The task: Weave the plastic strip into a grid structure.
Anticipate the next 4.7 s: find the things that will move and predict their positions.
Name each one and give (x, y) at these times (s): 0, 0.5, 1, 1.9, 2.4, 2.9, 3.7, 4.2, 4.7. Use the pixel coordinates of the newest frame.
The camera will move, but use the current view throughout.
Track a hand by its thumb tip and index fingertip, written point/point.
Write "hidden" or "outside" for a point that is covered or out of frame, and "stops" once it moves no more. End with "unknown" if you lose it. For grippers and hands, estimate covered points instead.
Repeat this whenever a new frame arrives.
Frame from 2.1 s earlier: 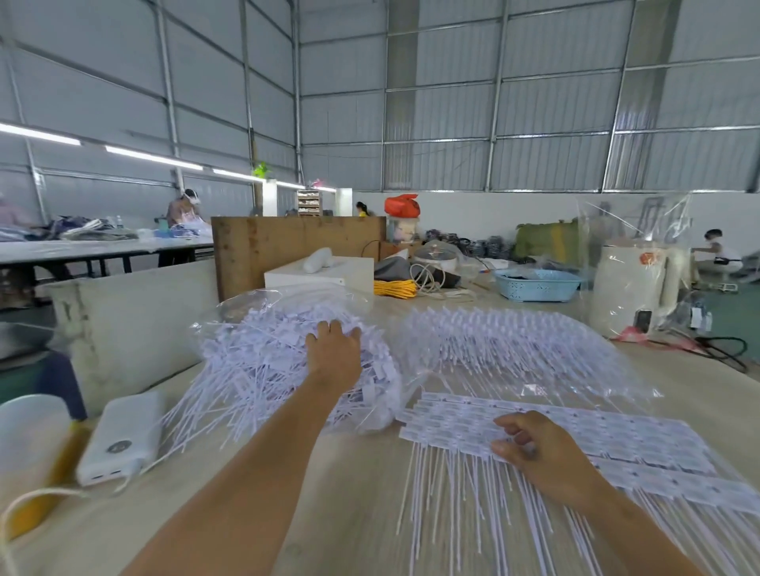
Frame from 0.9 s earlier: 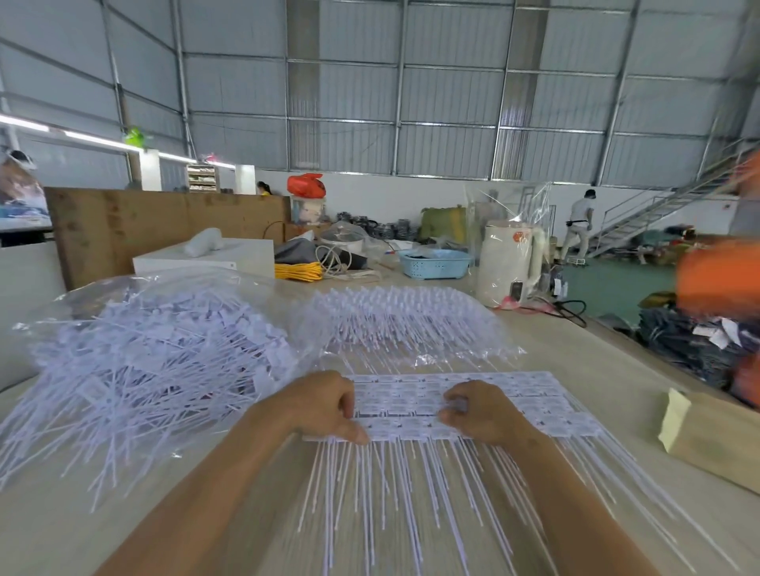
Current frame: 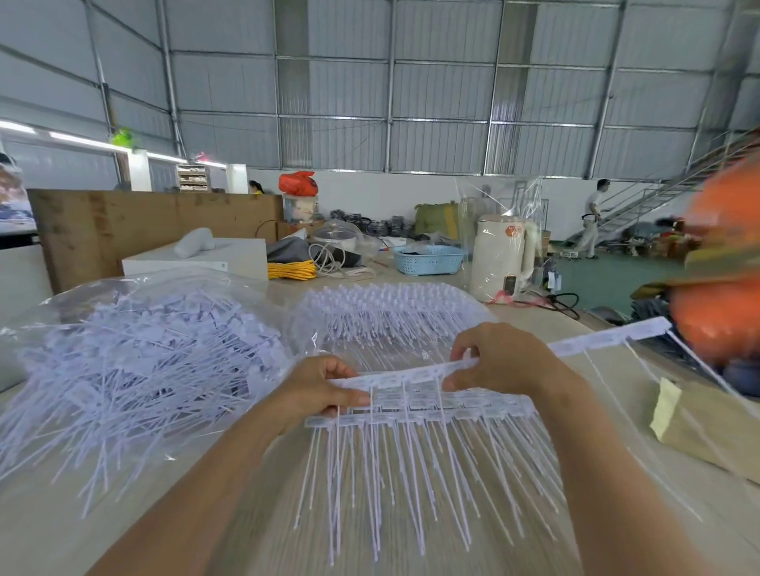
white plastic strip of tag ties: (493, 363) (482, 408) (492, 414) (518, 400) (494, 402) (505, 406) (507, 376) (516, 385) (494, 387)
bunch of white tag ties: hidden hidden hidden (356, 381) (380, 387) (383, 382) (365, 387) (352, 370) (392, 369)
left hand: (367, 405)/(355, 387) (376, 388)/(382, 371) (385, 358)/(384, 379) (378, 354)/(380, 370) (378, 329)/(423, 366) (389, 359)/(400, 377) (395, 369)/(380, 391) (379, 341)/(389, 360) (414, 355)/(427, 353)
right hand: (437, 383)/(449, 362) (393, 374)/(386, 372) (383, 387)/(388, 394) (399, 369)/(403, 377) (379, 366)/(375, 363) (407, 380)/(412, 401) (391, 382)/(389, 381) (421, 342)/(421, 353) (384, 353)/(384, 348)

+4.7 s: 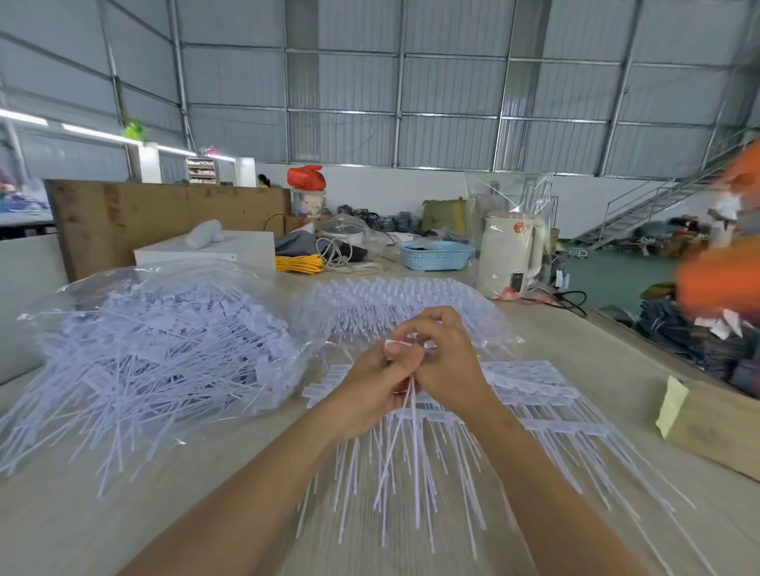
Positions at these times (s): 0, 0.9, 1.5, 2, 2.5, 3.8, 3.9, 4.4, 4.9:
white plastic strip of tag ties: (499, 380) (517, 396) (533, 387) (530, 397) (523, 398) (498, 404) (500, 396) (531, 395) (486, 380)
bunch of white tag ties: (398, 360) (386, 357) (369, 320) (230, 308) hidden hidden hidden hidden hidden
bunch of white tag ties: hidden hidden hidden hidden hidden hidden hidden (363, 372) (392, 379)
left hand: (420, 347)/(433, 346) (400, 349)/(402, 362) (382, 309)/(389, 311) (241, 306)/(244, 306) (281, 333)/(244, 291) (404, 360)/(405, 385) (400, 356)/(400, 387) (382, 353)/(376, 373) (389, 325)/(424, 365)
right hand: (390, 345)/(391, 340) (403, 372)/(410, 379) (429, 340)/(440, 351) (422, 346)/(431, 357) (417, 347)/(427, 356) (407, 388)/(407, 392) (403, 387)/(400, 386) (442, 347)/(448, 358) (392, 366)/(391, 360)

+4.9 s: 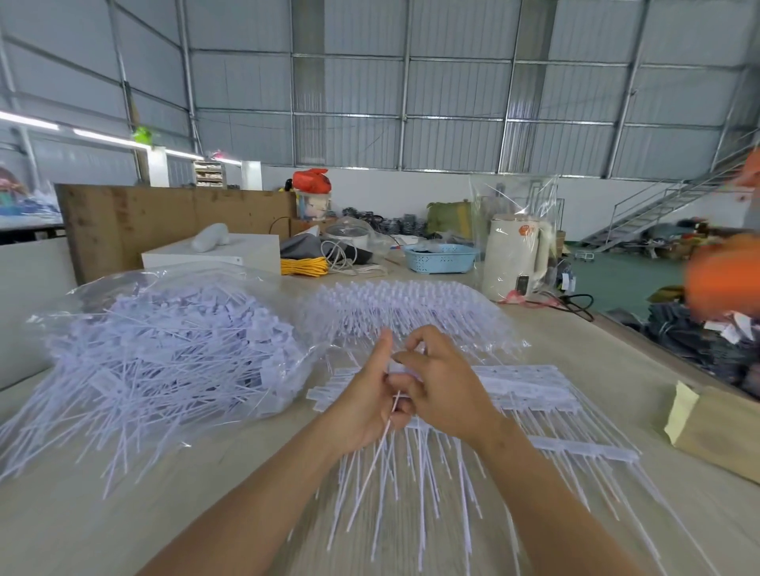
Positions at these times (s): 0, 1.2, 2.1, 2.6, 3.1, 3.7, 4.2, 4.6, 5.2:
white plastic strip of tag ties: (490, 385) (508, 372) (493, 397) (487, 399) (473, 397) (498, 407) (473, 393) (471, 391) (459, 377)
bunch of white tag ties: (395, 382) (368, 374) (309, 278) (236, 309) hidden hidden hidden hidden hidden
bunch of white tag ties: hidden hidden hidden hidden hidden hidden hidden (392, 369) (381, 391)
left hand: (393, 329)/(428, 369) (394, 348)/(386, 370) (308, 283)/(327, 275) (248, 323)/(245, 297) (295, 281)/(300, 267) (416, 359)/(420, 379) (404, 361)/(413, 373) (407, 356)/(412, 371) (407, 365)/(406, 372)
right hand: (396, 370)/(395, 364) (429, 353)/(433, 362) (422, 360)/(420, 354) (415, 367)/(411, 355) (403, 366)/(395, 352) (434, 368)/(424, 367) (411, 367)/(415, 377) (423, 377)/(428, 386) (420, 369)/(408, 368)

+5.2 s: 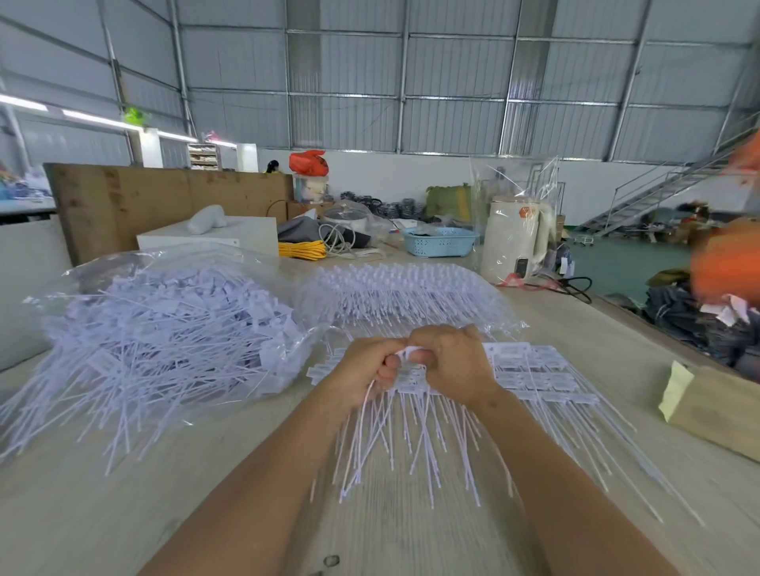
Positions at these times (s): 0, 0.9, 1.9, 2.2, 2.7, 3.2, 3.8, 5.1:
white plastic strip of tag ties: (457, 356) (461, 361) (452, 345) (453, 332) (452, 343) (444, 346) (440, 350) (427, 352)
bunch of white tag ties: (380, 371) (395, 358) (391, 359) (380, 331) (244, 262) hidden hidden hidden
left hand: (406, 345)/(405, 352) (408, 333)/(421, 348) (408, 339)/(405, 363) (391, 306)/(398, 325) (275, 252)/(257, 263) (227, 294)/(195, 281) (426, 332)/(419, 339) (410, 343)/(412, 362)
right hand: (419, 350)/(407, 348) (410, 354)/(399, 327) (423, 347)/(413, 352) (437, 330)/(432, 334) (433, 334)/(439, 346) (430, 342)/(434, 350) (428, 347)/(425, 346) (423, 352)/(418, 350)

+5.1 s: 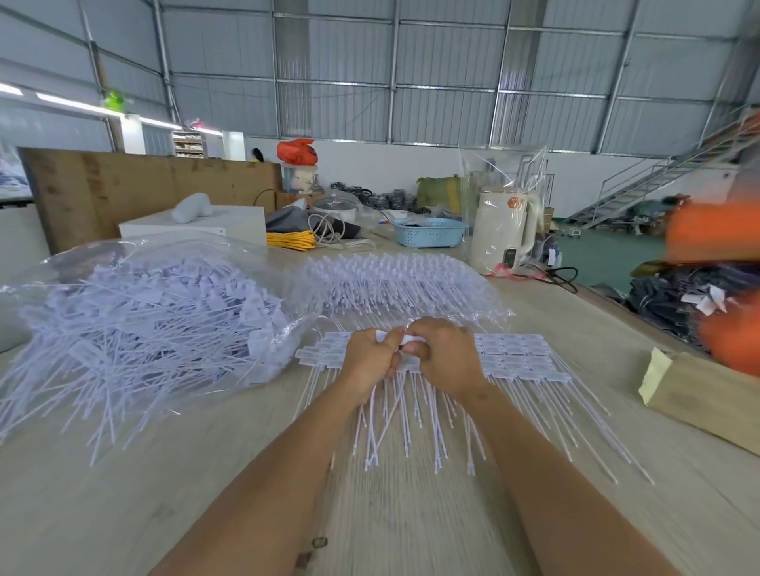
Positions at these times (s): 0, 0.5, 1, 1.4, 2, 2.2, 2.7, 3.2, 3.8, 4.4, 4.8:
white plastic strip of tag ties: (416, 340) (449, 302) (420, 331) (413, 348) (410, 351) (411, 354) (420, 344) (414, 341) (415, 341) (417, 330) (418, 336)
bunch of white tag ties: hidden (379, 333) (385, 335) (381, 345) (380, 351) (380, 352) (382, 342) (383, 341) (376, 351) (398, 345) (398, 339)
left hand: (399, 331)/(400, 350) (389, 320)/(397, 329) (395, 321)/(400, 335) (391, 330)/(396, 346) (390, 334)/(394, 349) (389, 336)/(394, 353) (390, 327)/(393, 345) (399, 323)/(392, 342) (411, 337)/(397, 338) (399, 290)/(422, 323) (419, 305)/(434, 329)
right hand: (411, 340)/(407, 338) (428, 298)/(427, 303) (414, 328)/(405, 331) (408, 345)/(406, 351) (406, 348)/(404, 356) (405, 351)/(404, 362) (406, 344)/(408, 353) (397, 341)/(398, 355) (408, 348)/(411, 356) (405, 311)/(405, 320) (400, 316)/(397, 325)

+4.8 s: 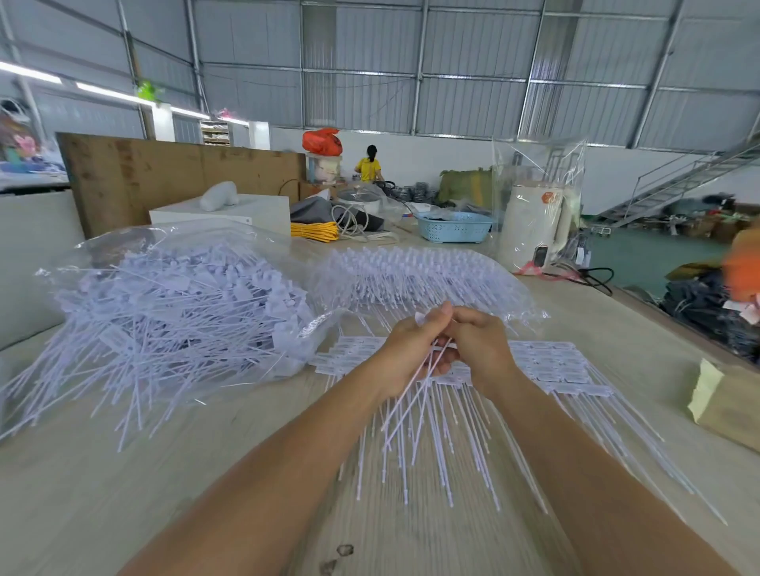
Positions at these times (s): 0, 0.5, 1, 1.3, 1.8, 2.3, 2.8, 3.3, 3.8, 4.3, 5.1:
white plastic strip of tag ties: (449, 336) (439, 327) (469, 306) hidden hidden hidden hidden hidden hidden hidden hidden
white plastic strip of tag ties: (457, 380) (457, 380) (457, 380) (457, 380) (457, 380) (457, 380) (484, 389) (483, 322) (540, 370) (541, 381) (552, 370)
bunch of white tag ties: (427, 338) (425, 339) (430, 353) (279, 187) (202, 273) hidden hidden hidden hidden hidden hidden
left hand: (452, 304)/(465, 329) (441, 353)/(460, 327) (448, 334)/(454, 340) (290, 200)/(290, 194) (205, 278)/(208, 282) (420, 355)/(435, 354) (378, 395)/(359, 375) (397, 287)/(389, 293) (418, 322)/(416, 327) (415, 319)/(406, 341) (418, 318)/(399, 336)
right hand: (431, 315)/(427, 324) (426, 314)/(423, 305) (447, 293)/(452, 318) (430, 304)/(429, 317) (430, 358)/(427, 363) (433, 368)/(438, 345) (449, 369)/(453, 350) (461, 336)/(487, 346) (447, 342)/(452, 364) (417, 343)/(418, 353) (424, 336)/(425, 344)

